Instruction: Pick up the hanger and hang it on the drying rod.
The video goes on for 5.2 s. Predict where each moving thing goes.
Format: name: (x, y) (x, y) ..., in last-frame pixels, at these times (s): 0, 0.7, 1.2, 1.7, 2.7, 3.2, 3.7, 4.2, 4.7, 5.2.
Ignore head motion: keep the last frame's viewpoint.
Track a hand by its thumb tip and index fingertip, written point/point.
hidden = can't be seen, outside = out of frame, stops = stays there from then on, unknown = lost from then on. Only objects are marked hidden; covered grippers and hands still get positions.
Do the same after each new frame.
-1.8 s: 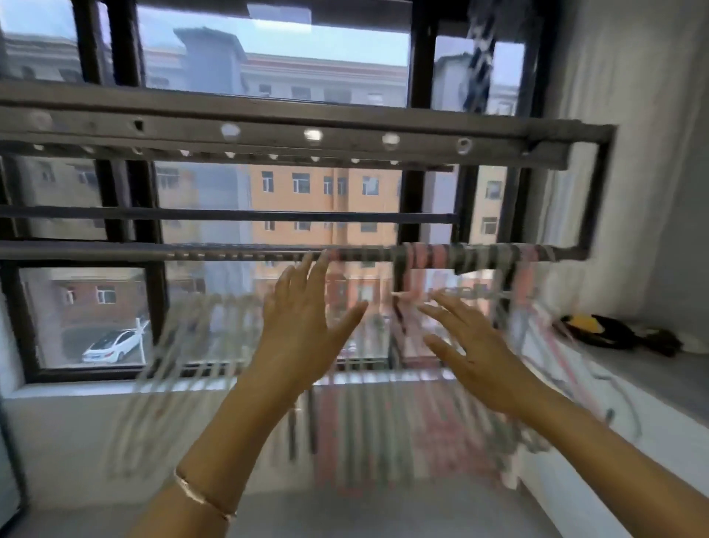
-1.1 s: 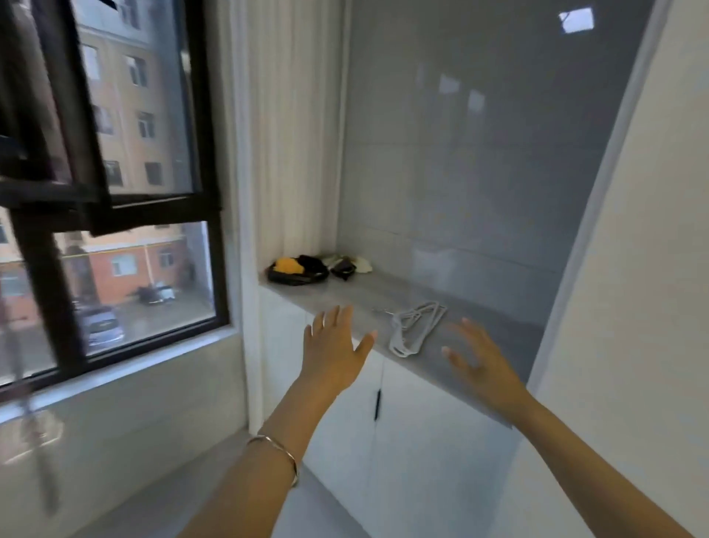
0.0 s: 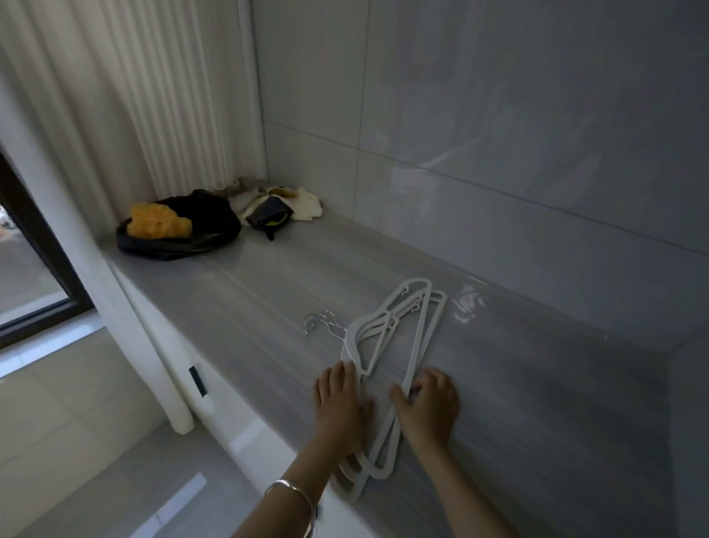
white plastic hanger: (390, 366) (337, 349) hidden hidden hidden hidden hidden hidden hidden hidden
left hand: (368, 391)/(346, 354) (228, 334)/(268, 325) unknown
right hand: (393, 390)/(408, 396) (379, 394)/(364, 394) unknown

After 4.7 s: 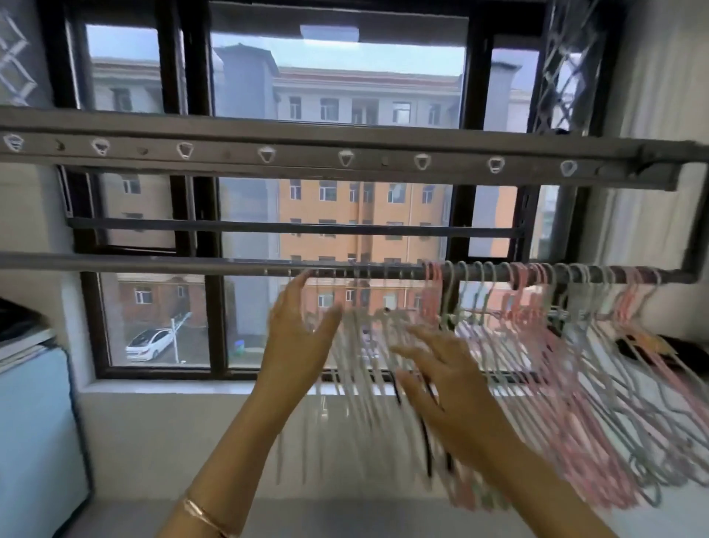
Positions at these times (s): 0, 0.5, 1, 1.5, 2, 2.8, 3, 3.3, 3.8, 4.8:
left hand: (341, 297)/(311, 261) outside outside outside outside outside outside outside outside unknown
right hand: (398, 369)/(382, 344) outside outside outside outside outside outside outside outside outside

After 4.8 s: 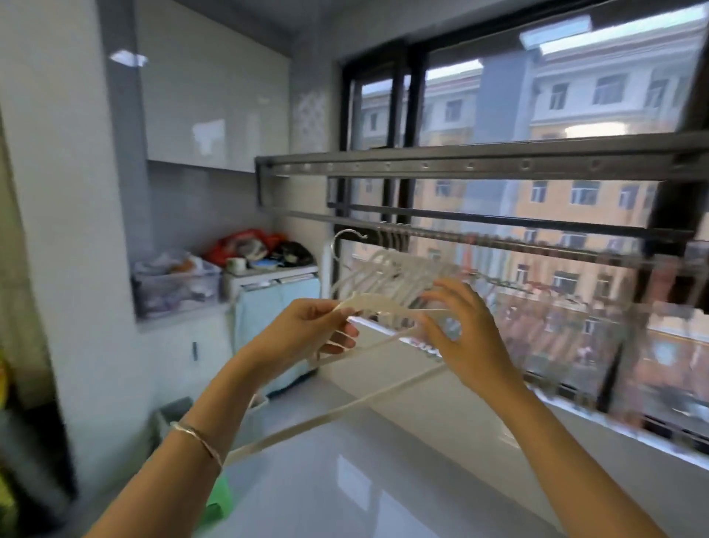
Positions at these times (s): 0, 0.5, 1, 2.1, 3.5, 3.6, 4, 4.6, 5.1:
white plastic hanger: (349, 361) (250, 302) (324, 264) (349, 249) hidden hidden hidden hidden hidden
left hand: (351, 308)/(364, 320) (261, 267)/(271, 269) (336, 247)/(339, 238) (390, 240)/(396, 221) outside outside outside outside outside
right hand: (420, 317)/(419, 301) (341, 286)/(344, 272) (355, 266)/(363, 258) (393, 266)/(412, 256) unknown

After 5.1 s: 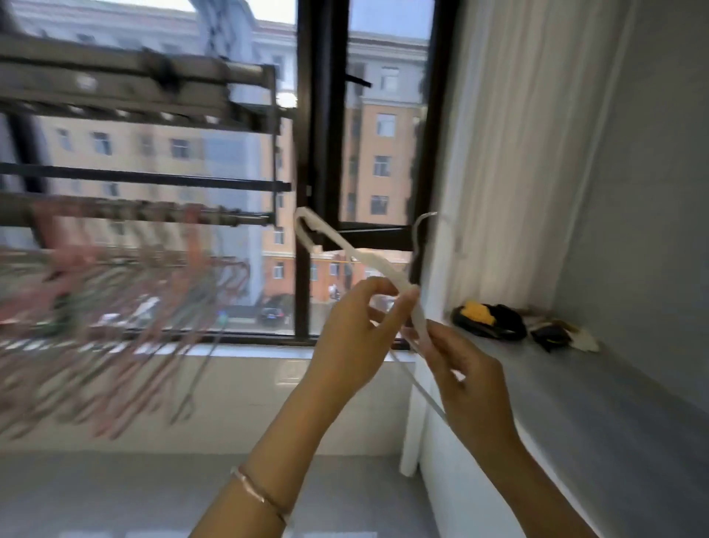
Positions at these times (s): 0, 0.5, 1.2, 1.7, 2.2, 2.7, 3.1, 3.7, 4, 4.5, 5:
white plastic hanger: (388, 311) hidden hidden outside outside outside hidden hidden hidden hidden hidden
bunch of pink, green and white hangers: (111, 322) (111, 322) (111, 322) (111, 322) (111, 322) (111, 322) (108, 331) (110, 326) (69, 323) (74, 307) (116, 305)
right hand: (415, 344)/(407, 324) outside outside outside outside outside outside/(26, 246) (55, 295)/(89, 262) outside outside (54, 218)/(69, 185)

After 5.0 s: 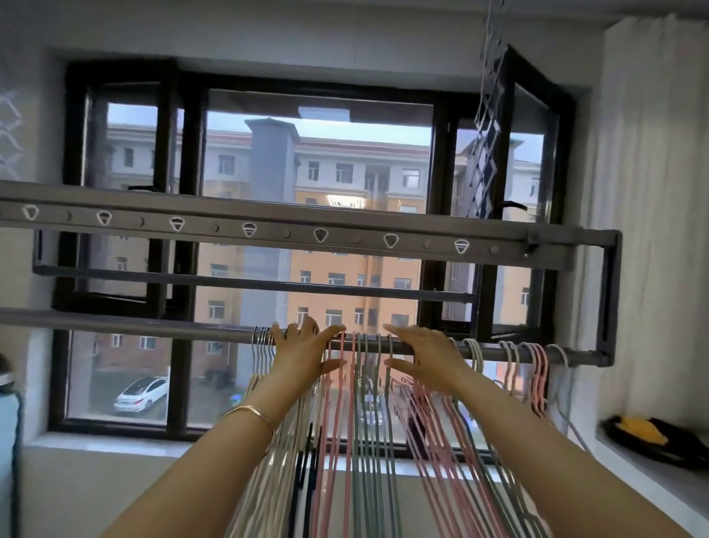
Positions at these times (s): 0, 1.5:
bunch of pink, green and white hangers: (382, 438) (360, 493)
left hand: (345, 357)/(340, 320) (331, 483)/(295, 417)
right hand: (392, 357)/(391, 322) (423, 452)/(443, 402)

